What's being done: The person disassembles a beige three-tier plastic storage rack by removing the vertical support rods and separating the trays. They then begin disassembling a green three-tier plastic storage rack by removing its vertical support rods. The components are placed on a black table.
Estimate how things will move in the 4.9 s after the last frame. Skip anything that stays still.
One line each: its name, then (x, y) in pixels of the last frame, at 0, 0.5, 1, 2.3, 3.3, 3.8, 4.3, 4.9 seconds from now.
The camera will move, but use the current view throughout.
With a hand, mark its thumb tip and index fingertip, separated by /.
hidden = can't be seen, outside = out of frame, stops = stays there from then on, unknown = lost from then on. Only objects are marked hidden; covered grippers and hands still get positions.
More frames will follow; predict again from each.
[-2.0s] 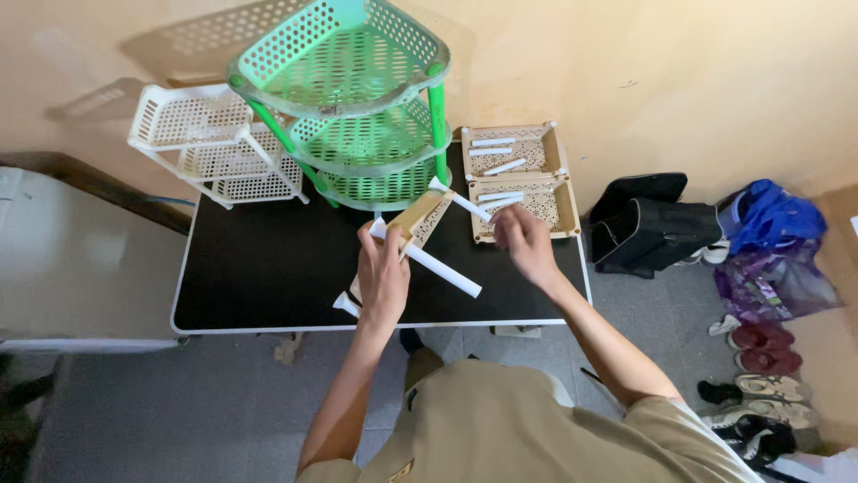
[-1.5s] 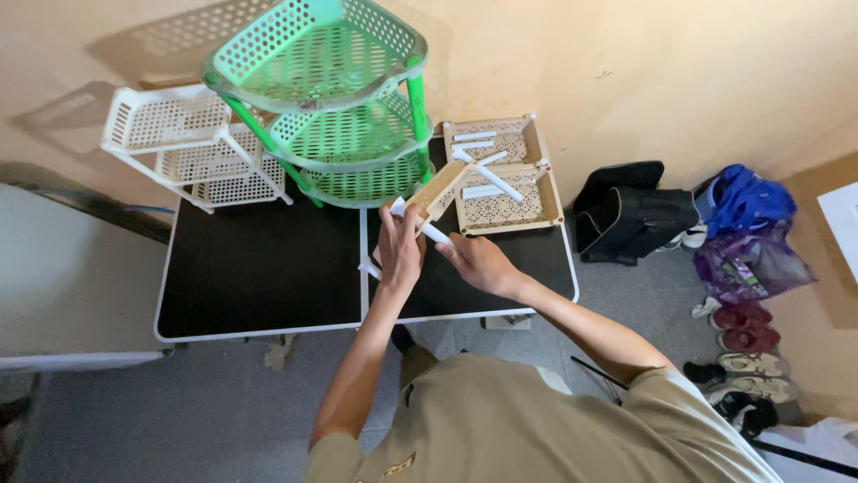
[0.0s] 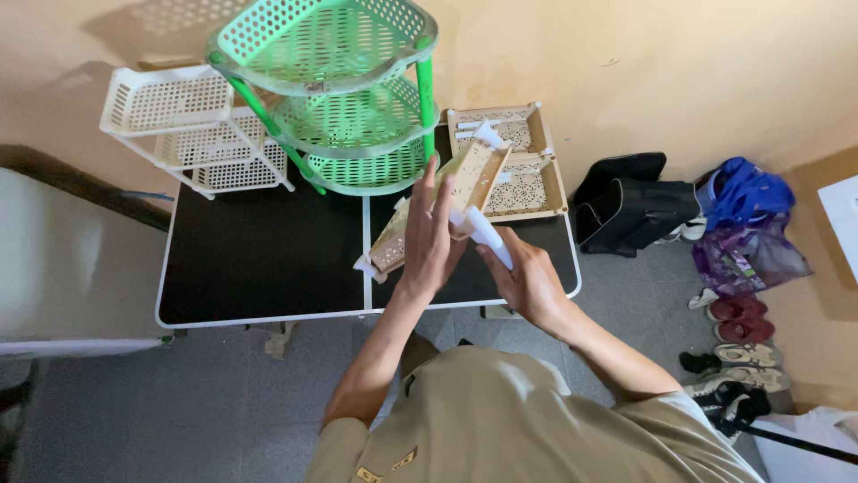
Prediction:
beige perforated tray: (449, 204) (435, 203) (436, 183) (431, 259) (403, 257) (429, 212) (463, 199) (448, 204)
white support rod: (489, 235) (491, 226) (506, 244) hidden hidden hidden hidden hidden
white support rod: hidden (480, 248) (508, 274) hidden hidden hidden hidden hidden
white plastic foot: (488, 136) (495, 139) (474, 114) (520, 230) (518, 233) (509, 274) (531, 249) (526, 212)
white plastic foot: (457, 217) (456, 217) (417, 201) hidden (481, 308) (498, 277) (522, 233) (519, 187)
white plastic foot: (363, 266) (355, 252) (358, 242) hidden hidden hidden hidden (444, 286)
left hand: (474, 222)/(446, 182) (463, 214)/(454, 188) (434, 197)/(409, 166) (364, 271)/(359, 254) (357, 274)/(364, 262) (365, 246)/(360, 242) (429, 254)/(439, 253) (431, 264)/(455, 272)
right hand: (484, 252)/(485, 231) (482, 248)/(474, 263) (510, 264)/(498, 287) (529, 216)/(500, 221) (523, 217)/(517, 228) (507, 240)/(492, 266) (534, 214)/(525, 243) (529, 183)/(529, 181)

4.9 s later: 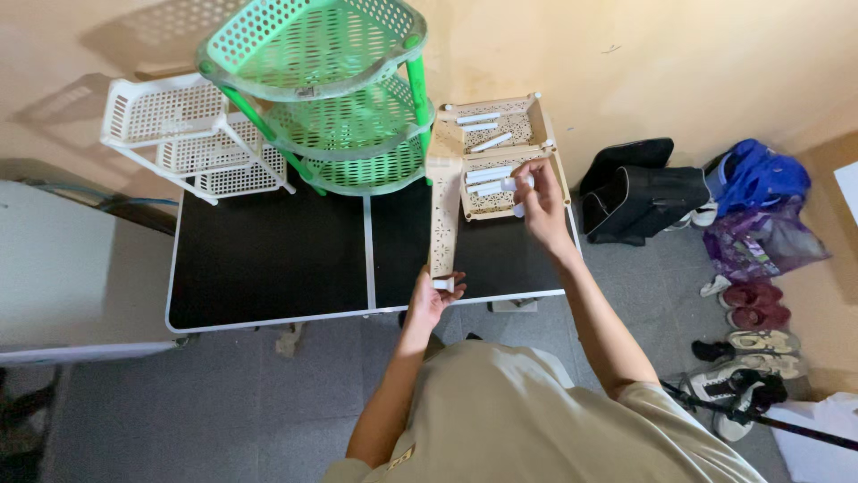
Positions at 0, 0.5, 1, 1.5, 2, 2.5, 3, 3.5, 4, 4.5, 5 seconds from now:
beige perforated tray: (444, 201) (429, 191) (489, 233) (484, 223) (484, 231) (500, 228) (486, 245) (483, 262) (499, 260) (519, 255) (521, 241)
white plastic foot: (519, 209) (548, 249) (512, 256) (468, 257) (467, 265) (491, 266) (499, 281) (498, 289) (518, 289) (526, 264) (520, 251)
white plastic foot: (511, 184) (540, 235) (523, 237) (503, 239) (521, 233) (541, 231) (525, 245) (541, 285) (559, 279) (562, 267) (547, 233)
white plastic foot: (442, 284) (412, 271) hidden hidden hidden (384, 258) (497, 252) (537, 257) (544, 253) (527, 245) (514, 232)
white plastic foot: hidden hidden hidden hidden hidden hidden hidden hidden (409, 236) (426, 266) (479, 283)
left hand: (429, 263)/(454, 270) (396, 258)/(408, 256) (414, 255)/(414, 253) (381, 259)/(397, 242) (386, 234)/(401, 247) (376, 239)/(382, 252) (393, 204)/(398, 187) (398, 200)/(411, 212) (406, 225)/(412, 237) (423, 258)/(422, 258) (478, 276)/(477, 271)
right hand: (521, 179)/(521, 177) (548, 222)/(536, 228) (502, 226)/(505, 207) (563, 236)/(561, 220) (561, 245)/(561, 228) (577, 236)/(570, 224) (563, 242)/(555, 233) (556, 257)/(547, 253) (569, 253)/(560, 245) (556, 228)/(557, 222) (535, 231)/(539, 223)

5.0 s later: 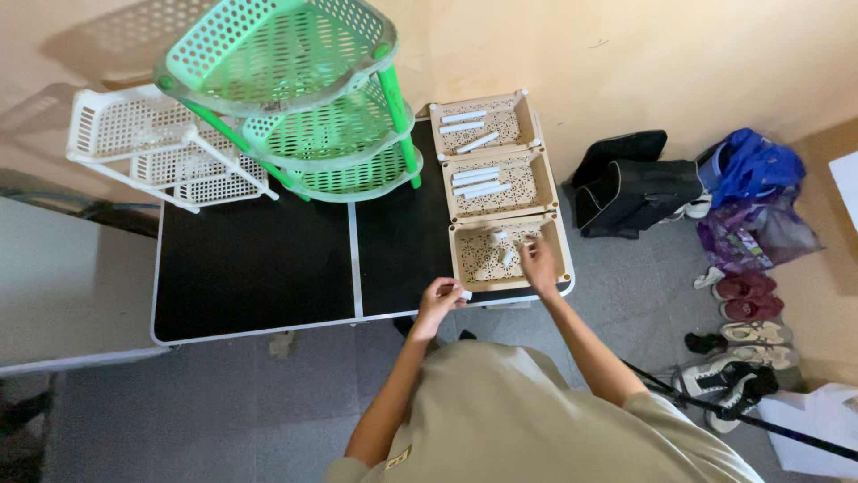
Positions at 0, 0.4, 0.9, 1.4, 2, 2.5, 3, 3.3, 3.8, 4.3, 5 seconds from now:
white plastic foot: (464, 294) (463, 296) (499, 261) hidden hidden hidden hidden hidden hidden hidden hidden
green tiered corner rack: (324, 127) (324, 127) (324, 127) (324, 127) (326, 123) (318, 168) (271, 193) (273, 195) (278, 176) (299, 168) (300, 197)
green triangular perforated tray: (279, 52) (279, 52) (279, 52) (279, 52) (287, 35) (263, 57) (132, 57) (150, 63) (135, 38) (217, 44) (204, 49)
left hand: (462, 287)/(461, 281) (466, 291)/(464, 289) (425, 284)/(432, 285) (326, 265)/(341, 266) (244, 138)/(205, 112) (229, 132)/(209, 109) (219, 87)/(217, 52) (249, 92)/(267, 89) (218, 71)/(233, 63) (82, 42)/(111, 56) (274, 79)/(279, 61)
right hand: (519, 240)/(524, 232) (466, 303)/(459, 293) (485, 265)/(496, 248) (422, 218)/(425, 211) (393, 94)/(397, 92) (334, 140)/(340, 134) (247, 158)/(258, 148) (246, 161)/(262, 150) (237, 177)/(252, 167) (349, 70)/(359, 75) (261, 126)/(273, 126)

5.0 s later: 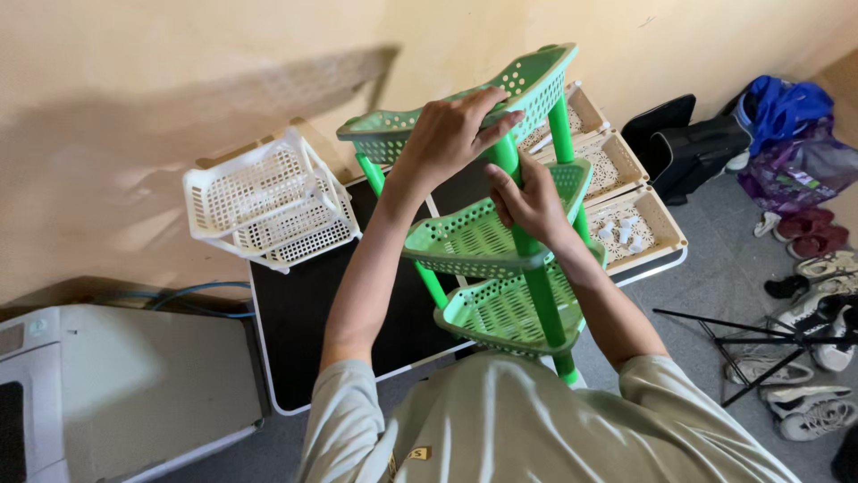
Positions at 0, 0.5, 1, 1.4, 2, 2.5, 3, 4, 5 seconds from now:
green tiered corner rack: (496, 235) (490, 236) (490, 209) (479, 216) (474, 226) (469, 221) (481, 211) (476, 226) (708, 224)
green triangular perforated tray: (469, 107) (449, 103) (459, 93) (453, 103) (475, 115) (453, 103) (447, 94) (449, 65) (425, 204)
left hand: (519, 122)/(500, 104) (496, 97)/(485, 91) (478, 100)/(470, 88) (473, 118)/(454, 115) (447, 134)/(427, 126) (395, 116)/(400, 105) (491, 122)/(452, 126) (430, 52)/(407, 61) (446, 252)/(434, 245)
right hand: (488, 171)/(488, 169) (475, 181)/(477, 182) (455, 182)/(460, 181) (433, 186)/(441, 186) (526, 156)/(551, 132) (528, 141)/(524, 143) (460, 170)/(462, 156) (502, 162)/(494, 180) outside

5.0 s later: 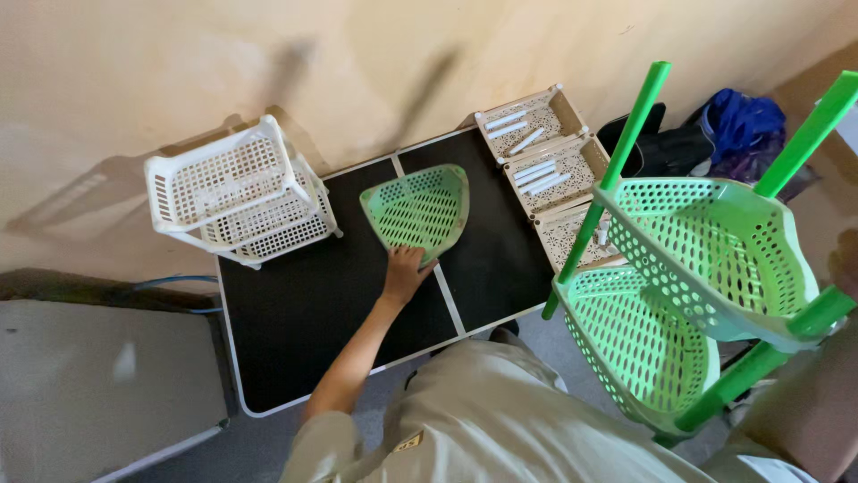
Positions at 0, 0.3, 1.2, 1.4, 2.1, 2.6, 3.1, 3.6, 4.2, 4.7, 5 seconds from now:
green tiered corner rack: (704, 262) (693, 253) (680, 245) (670, 214) (589, 201) (562, 197) (536, 180) (530, 172) (557, 165) (557, 156) (559, 150)
left hand: (436, 262)/(424, 254) (444, 256)/(433, 243) (474, 234)/(488, 256) (562, 287)/(572, 296) (525, 244)/(513, 210) (515, 271)/(499, 236) (471, 246)/(464, 230) (474, 234)/(462, 221) (501, 252)/(485, 235) (466, 236)/(466, 229) (473, 237)/(473, 228)
right hand: outside/(856, 263) outside/(856, 260) outside outside (693, 381)/(680, 366) (577, 344)/(574, 343) (534, 318)/(531, 317) (528, 313)/(532, 316) (531, 312)/(533, 315) (526, 315)/(525, 318) (527, 309)/(525, 310)

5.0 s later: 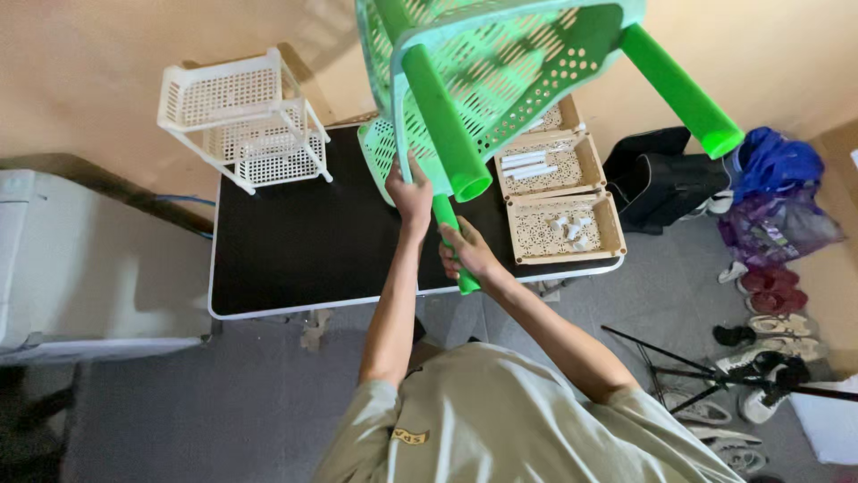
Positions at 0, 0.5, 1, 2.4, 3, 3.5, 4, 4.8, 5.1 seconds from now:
green tiered corner rack: (489, 74) (473, 120) (476, 135) (465, 130) (459, 124) (457, 117) (455, 116) (450, 125) (457, 131)
left hand: (410, 153)/(411, 144) (455, 153)/(428, 101) (438, 189)/(442, 161) (475, 203)/(434, 138) (471, 193)/(459, 165) (471, 183)/(459, 156) (470, 180)/(457, 154) (465, 186)/(454, 161) (473, 190)/(463, 169)
right hand: (441, 220)/(442, 223) (459, 248)/(457, 252) (521, 206)/(487, 225) (467, 252)/(468, 248) (466, 244)/(464, 243) (470, 242)/(468, 241) (465, 242)/(463, 241) (471, 248)/(468, 250) (472, 255)/(472, 257)

